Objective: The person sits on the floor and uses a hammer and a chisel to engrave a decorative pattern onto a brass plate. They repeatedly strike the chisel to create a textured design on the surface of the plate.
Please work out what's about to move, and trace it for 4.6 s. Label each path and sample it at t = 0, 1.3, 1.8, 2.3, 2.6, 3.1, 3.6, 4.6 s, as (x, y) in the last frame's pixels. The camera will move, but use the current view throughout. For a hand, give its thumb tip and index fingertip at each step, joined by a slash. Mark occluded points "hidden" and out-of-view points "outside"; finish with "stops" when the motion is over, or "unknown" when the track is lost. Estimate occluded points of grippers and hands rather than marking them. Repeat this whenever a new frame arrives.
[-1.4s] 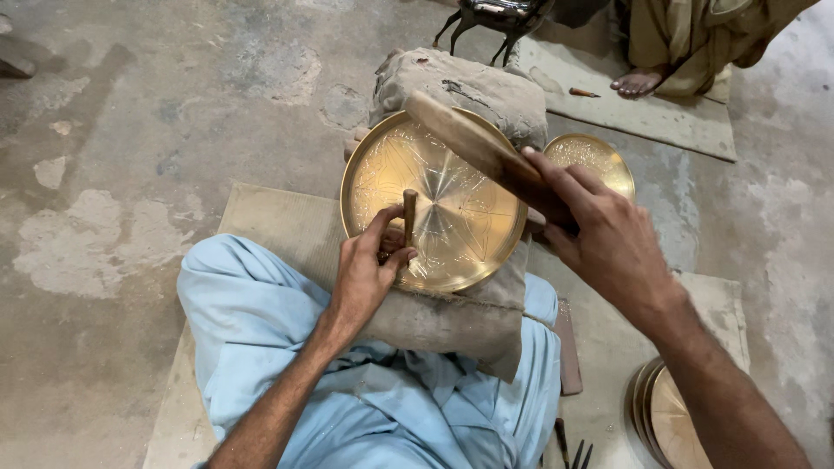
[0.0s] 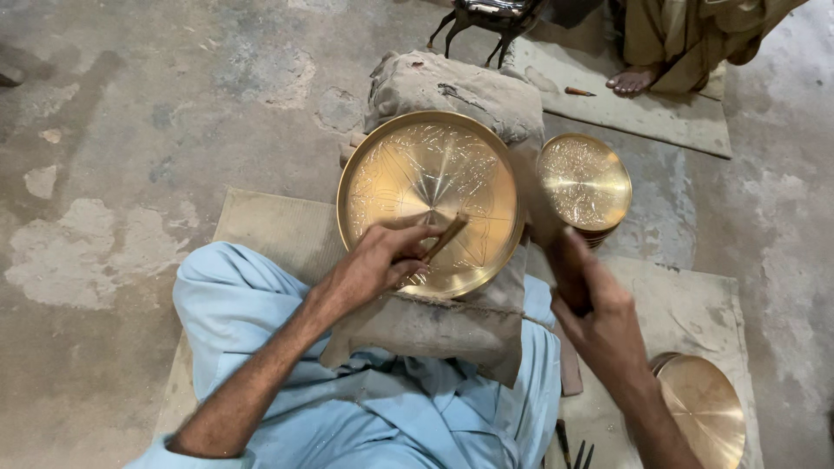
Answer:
long dark wooden mallet stick: (560, 250) (568, 339) (564, 340) (576, 238) (519, 172) (519, 196) (541, 190) (500, 175)
small engraving chisel: (440, 244) (451, 270) (450, 268) (428, 232) (399, 229) (404, 231) (419, 229) (370, 245)
left hand: (425, 267)/(443, 227) (431, 278)/(461, 259) (427, 268)/(457, 254) (417, 260)/(429, 218) (404, 253)/(397, 213) (414, 256)/(402, 213) (412, 258)/(419, 210) (397, 258)/(362, 231)
right hand: (551, 294)/(574, 230) (536, 366)/(584, 324) (535, 363)/(583, 319) (557, 282)/(590, 219) (536, 226)/(533, 155) (531, 219)/(498, 167) (566, 237)/(560, 168) (485, 176)/(445, 154)

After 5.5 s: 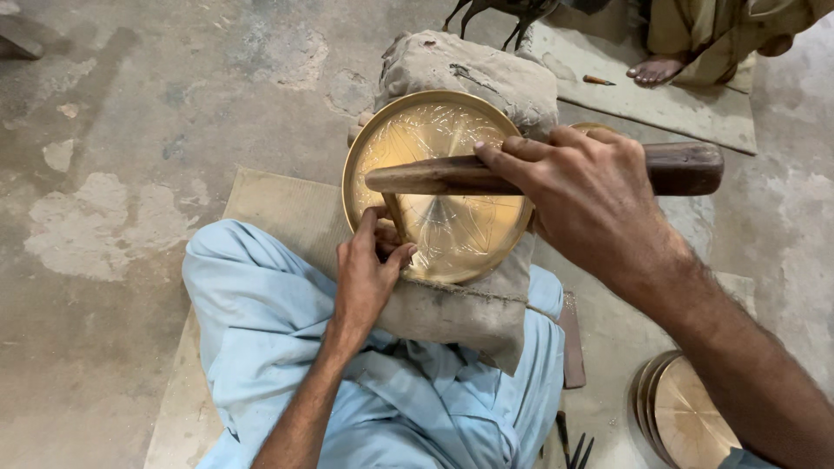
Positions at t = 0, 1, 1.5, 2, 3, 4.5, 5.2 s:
long dark wooden mallet stick: (541, 175) (578, 236) (603, 291) (604, 363) (590, 362) (530, 214) (525, 183)
small engraving chisel: (399, 227) (442, 223) (342, 196) (324, 241) (324, 172) (393, 210) (393, 209)
left hand: (415, 246)/(391, 215) (431, 249)/(440, 196) (363, 220)/(341, 186) (349, 237)/(336, 256) (348, 171)/(337, 167) (403, 234)/(392, 191) (400, 231)/(388, 192)
right hand: (523, 179)/(488, 155) (592, 257)/(568, 205) (577, 327)/(609, 283) (532, 362)/(556, 356) (523, 364)/(544, 356) (547, 256)/(552, 197) (536, 200)/(498, 151)

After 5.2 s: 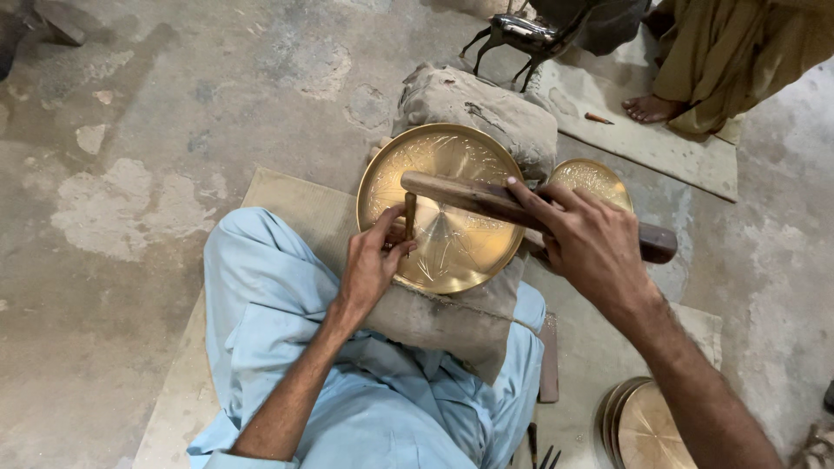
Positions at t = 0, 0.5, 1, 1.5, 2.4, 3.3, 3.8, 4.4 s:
long dark wooden mallet stick: (534, 212) (519, 204) (511, 195) (504, 192) (513, 199) (533, 210) (549, 224) (537, 209)
small engraving chisel: (409, 223) (400, 226) (401, 227) (401, 230) (402, 240) (394, 228) (413, 222) (412, 227)
left hand: (414, 243)/(406, 207) (411, 244)/(396, 213) (412, 244)/(392, 216) (414, 249)/(389, 216) (419, 254)/(390, 223) (407, 240)/(378, 206) (421, 243)/(412, 198) (418, 239)/(407, 204)
right hand: (542, 228)/(513, 182) (521, 220)/(489, 179) (513, 206)/(484, 168) (517, 207)/(488, 161) (513, 203)/(470, 177) (535, 232)/(517, 182) (543, 249)/(523, 196) (538, 227)/(507, 179)

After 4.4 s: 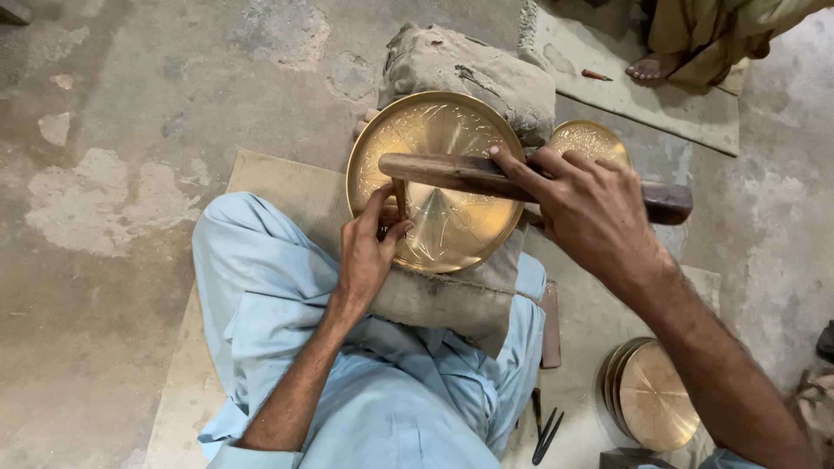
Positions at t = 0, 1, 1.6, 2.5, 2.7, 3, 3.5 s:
long dark wooden mallet stick: (534, 184) (507, 172) (535, 200) (565, 266) (550, 262) (572, 244) (550, 223)
small engraving chisel: (401, 208) (391, 213) (402, 216) (460, 231) (460, 228) (450, 223) (414, 209)
left hand: (408, 222)/(394, 184) (405, 228)/(380, 198) (417, 229)/(397, 200) (431, 243)/(465, 218) (433, 239)/(462, 214) (435, 241)/(455, 204) (418, 229)/(413, 190)
right hand: (535, 203)/(501, 153) (527, 194)/(491, 137) (536, 206)/(499, 170) (555, 291)/(593, 254) (555, 294)/(573, 246) (560, 270)/(592, 223) (565, 244)/(548, 187)

